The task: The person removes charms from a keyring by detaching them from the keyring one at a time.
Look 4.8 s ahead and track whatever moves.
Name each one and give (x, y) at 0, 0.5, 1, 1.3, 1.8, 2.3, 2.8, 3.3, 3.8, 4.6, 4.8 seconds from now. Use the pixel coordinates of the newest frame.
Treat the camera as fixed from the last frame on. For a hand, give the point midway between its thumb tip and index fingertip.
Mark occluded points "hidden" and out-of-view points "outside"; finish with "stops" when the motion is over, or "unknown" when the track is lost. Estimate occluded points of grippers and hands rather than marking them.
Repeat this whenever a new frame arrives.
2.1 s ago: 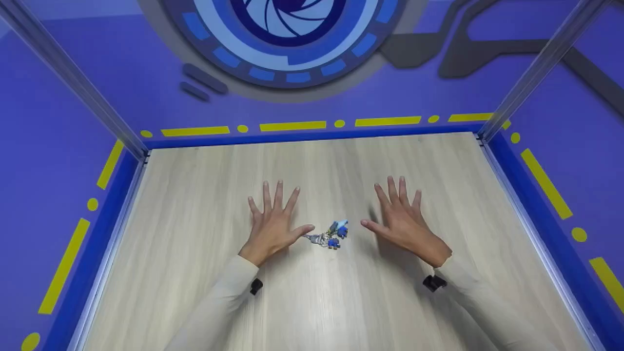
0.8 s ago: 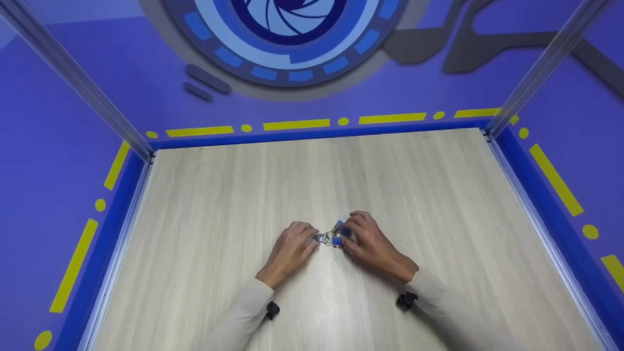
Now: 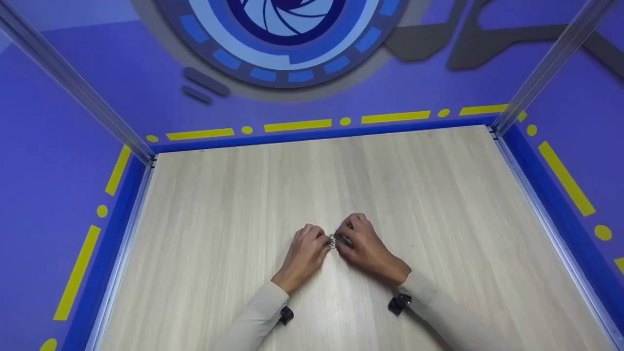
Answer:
left hand: (333, 247) (330, 246) (330, 246) (331, 247) (333, 249) (333, 248) (336, 242) (338, 243) (339, 245) (342, 237) (344, 237)
right hand: (340, 242) (339, 244) (340, 245) (341, 245) (340, 246) (344, 241) (339, 243) (343, 237) (347, 236) (350, 232) (352, 233)

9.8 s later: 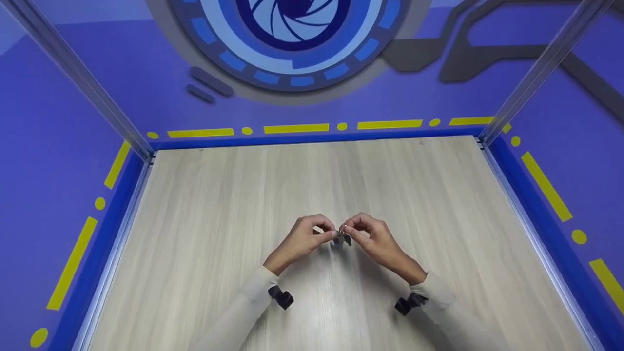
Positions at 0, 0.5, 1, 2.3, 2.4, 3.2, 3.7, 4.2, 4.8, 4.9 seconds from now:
metal keyring with charms: (339, 237) (342, 237) (340, 238) (334, 244) (334, 244) (333, 241) (328, 243) (325, 240) stops
small blue charm with ring: (347, 238) (346, 240) (344, 240) (343, 241) (341, 241) (339, 243) (344, 248) (367, 249) (372, 247) (373, 245)
left hand: (340, 237) (344, 240) (343, 237) (337, 238) (337, 238) (336, 239) (332, 238) (329, 236) stops
right hand: (348, 233) (347, 234) (347, 235) (350, 236) (350, 236) (345, 240) (352, 247) (375, 247) (375, 233) (373, 231)

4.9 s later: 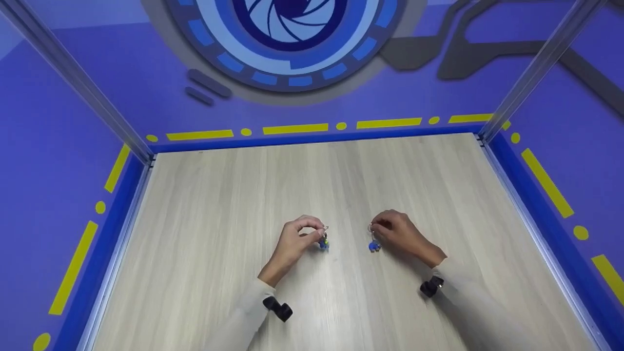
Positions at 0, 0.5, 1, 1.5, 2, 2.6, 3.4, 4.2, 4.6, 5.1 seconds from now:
right hand: (374, 231) (368, 226) (368, 224) (355, 232) (341, 239) (336, 239) (339, 237) stops

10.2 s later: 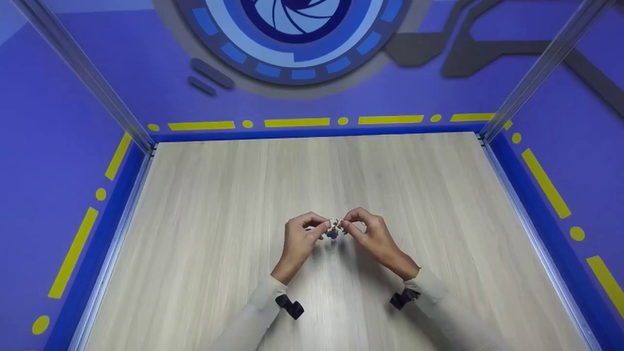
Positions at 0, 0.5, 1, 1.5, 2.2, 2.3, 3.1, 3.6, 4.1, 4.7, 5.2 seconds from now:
metal keyring with charms: (334, 229) (335, 233) (335, 235) (336, 236) (337, 234) (338, 235) (336, 240) (333, 238) (334, 240) stops
left hand: (334, 226) (335, 232) (339, 232) (340, 230) (338, 230) (337, 231) (340, 235) (335, 236) (334, 239) stops
right hand: (347, 226) (350, 226) (348, 229) (349, 232) (349, 229) (349, 229) (345, 232) (346, 233) (345, 235) stops

